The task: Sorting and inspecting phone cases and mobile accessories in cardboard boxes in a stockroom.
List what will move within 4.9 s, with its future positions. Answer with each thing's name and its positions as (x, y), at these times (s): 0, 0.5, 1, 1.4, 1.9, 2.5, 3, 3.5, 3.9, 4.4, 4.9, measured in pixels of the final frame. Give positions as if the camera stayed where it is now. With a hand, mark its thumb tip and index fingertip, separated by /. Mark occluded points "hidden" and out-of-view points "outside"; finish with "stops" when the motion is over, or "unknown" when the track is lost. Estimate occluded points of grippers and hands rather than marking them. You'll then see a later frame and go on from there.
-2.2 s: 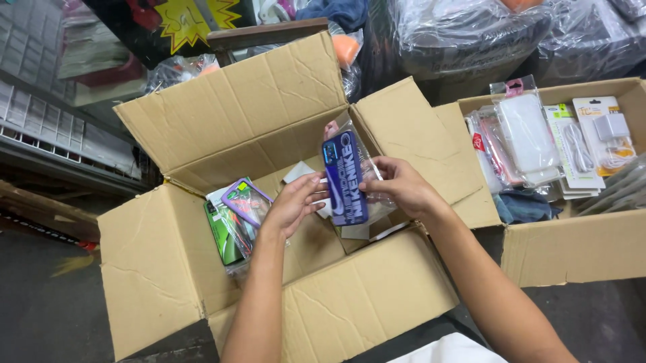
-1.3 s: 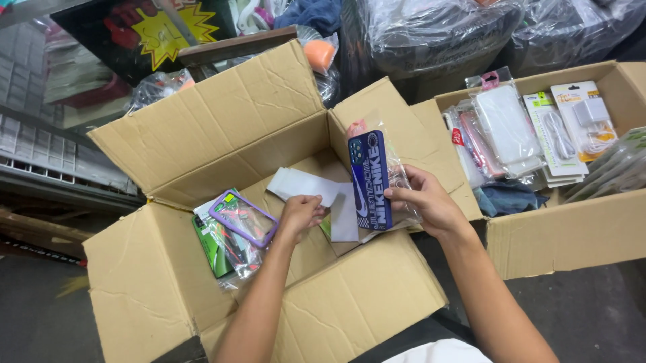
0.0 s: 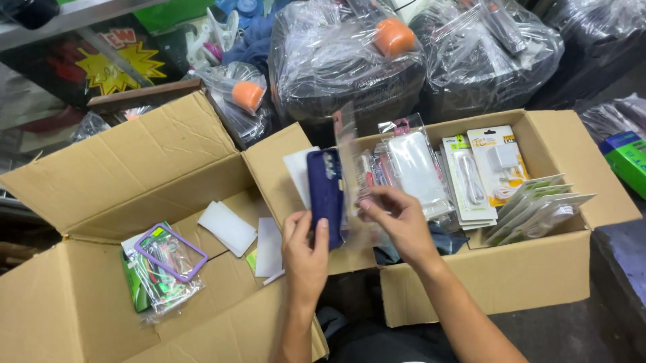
dark blue Nike phone case: (325, 199) (332, 198) (328, 202) (350, 203) (348, 187) (362, 202) (377, 196) (383, 196) (379, 199) (380, 198) (387, 197)
clear plastic packaging sleeve with pink header: (350, 176) (378, 202) (376, 213) (385, 213) (389, 233) (388, 212) (397, 206) (399, 206) (397, 209) (398, 208) (403, 207)
white foam insert sheet: (300, 176) (314, 166) (328, 156) (339, 148) (340, 133) (344, 167) (323, 172) (369, 192) (382, 199) (383, 198) (389, 197)
left hand: (324, 221)/(318, 210) (324, 222)/(329, 211) (314, 221)/(326, 229) (333, 215)/(338, 218) (335, 202)/(341, 198) (348, 208)/(343, 208) (326, 209)/(317, 194) (356, 220)/(345, 199) (359, 224)/(354, 204) (363, 221)/(353, 200) (368, 231)/(356, 214)
right hand: (364, 209)/(360, 201) (388, 203)/(383, 192) (400, 198)/(380, 200) (402, 195)/(381, 206) (389, 207)/(385, 203) (395, 198)/(376, 201) (396, 202)/(389, 193) (396, 204)/(388, 191) (396, 207)/(388, 196) (395, 208)/(390, 195) (402, 206)/(397, 191)

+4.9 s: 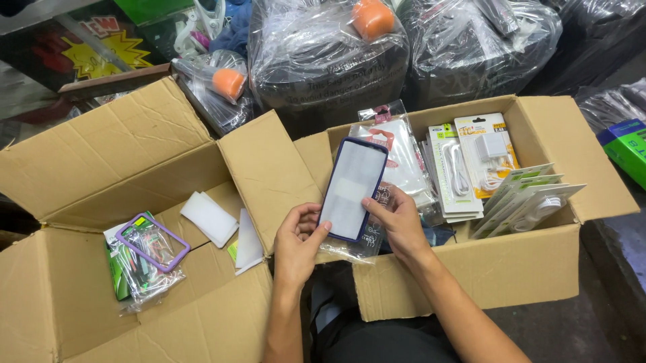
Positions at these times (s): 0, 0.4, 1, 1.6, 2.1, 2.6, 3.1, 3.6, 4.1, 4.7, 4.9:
dark blue Nike phone case: (353, 190) (351, 191) (341, 200) (353, 185) (341, 187) (294, 181) stops
clear plastic packaging sleeve with pink header: (368, 200) (367, 201) (363, 205) (372, 192) (363, 190) (383, 173) (397, 169) (372, 190) (354, 206) (344, 203) (343, 203)
white foam insert sheet: (353, 190) (351, 191) (341, 201) (353, 185) (341, 187) (294, 181) stops
left hand: (331, 224)/(321, 206) (323, 218)/(317, 206) (328, 190)/(319, 190) (318, 196)/(313, 188) (323, 206)/(313, 192) (285, 199)/(269, 185) (340, 214)/(338, 217) (319, 215)/(325, 213) (308, 216)/(313, 213) (304, 213)/(293, 199) (319, 220)/(308, 209)
right hand: (366, 199)/(364, 183) (361, 202)/(360, 190) (356, 211)/(354, 195) (367, 193)/(368, 182) (356, 194)/(355, 181) (387, 175)/(382, 169) (403, 175)/(398, 170) (394, 189)/(452, 157) (355, 238)/(340, 172) (359, 219)/(338, 173) (357, 216)/(339, 168)

